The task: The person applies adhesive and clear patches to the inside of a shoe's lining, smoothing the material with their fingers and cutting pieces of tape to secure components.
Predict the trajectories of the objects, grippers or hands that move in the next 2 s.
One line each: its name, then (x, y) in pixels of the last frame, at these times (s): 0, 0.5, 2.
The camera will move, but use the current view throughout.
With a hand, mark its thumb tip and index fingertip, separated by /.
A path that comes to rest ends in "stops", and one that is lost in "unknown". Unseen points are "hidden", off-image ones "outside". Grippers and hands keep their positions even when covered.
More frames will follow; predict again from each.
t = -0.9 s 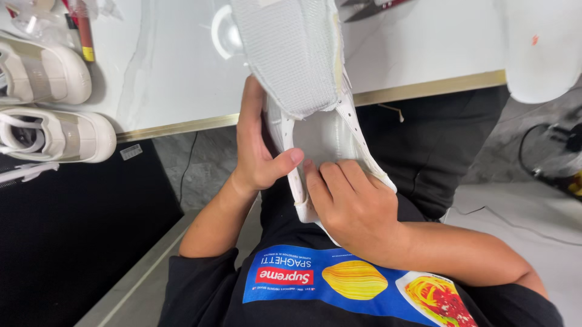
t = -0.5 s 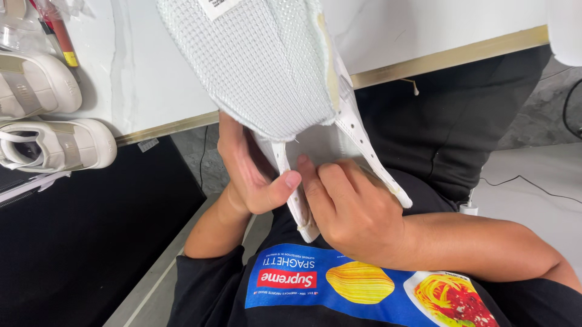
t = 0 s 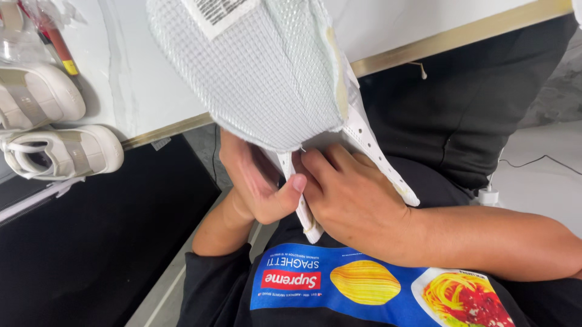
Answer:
white sneaker with mesh tongue: (300, 123) (295, 131) (285, 144)
left hand: (297, 183)/(260, 112) (290, 194)/(254, 112) (302, 206)/(269, 143)
right hand: (323, 203)/(311, 172) (347, 206)/(334, 161) (324, 208)/(312, 186)

